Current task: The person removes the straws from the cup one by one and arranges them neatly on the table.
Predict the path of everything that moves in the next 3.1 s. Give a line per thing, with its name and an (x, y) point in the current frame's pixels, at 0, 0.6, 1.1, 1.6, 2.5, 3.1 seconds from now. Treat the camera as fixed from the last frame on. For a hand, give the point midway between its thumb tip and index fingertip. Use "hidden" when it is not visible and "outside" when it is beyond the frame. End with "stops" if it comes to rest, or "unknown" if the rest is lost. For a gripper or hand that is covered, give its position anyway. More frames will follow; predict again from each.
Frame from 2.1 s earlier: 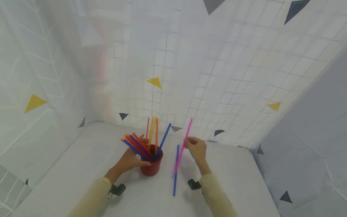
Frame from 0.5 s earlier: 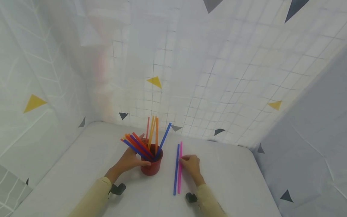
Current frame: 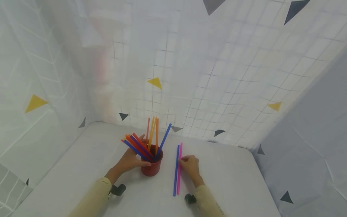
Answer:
right hand: (184, 160) (184, 159) (182, 142) (170, 140) (165, 143) (167, 138)

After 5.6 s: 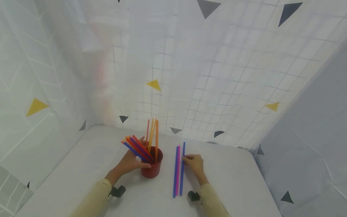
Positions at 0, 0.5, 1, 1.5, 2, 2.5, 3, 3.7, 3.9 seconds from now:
right hand: (187, 157) (185, 159) (185, 159) (185, 159) (183, 150) (166, 138) (150, 145) (149, 151) (149, 151)

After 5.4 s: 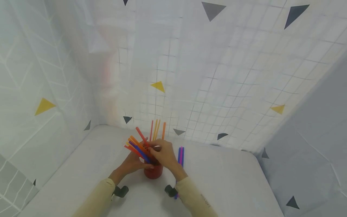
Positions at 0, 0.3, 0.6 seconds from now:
red straw: (147, 145) (154, 139) (161, 130)
right hand: (151, 146) (157, 138) (164, 130)

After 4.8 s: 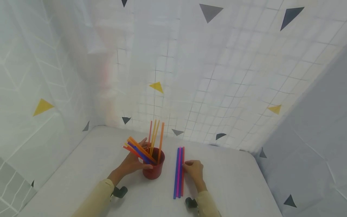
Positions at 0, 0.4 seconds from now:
right hand: (188, 164) (187, 156)

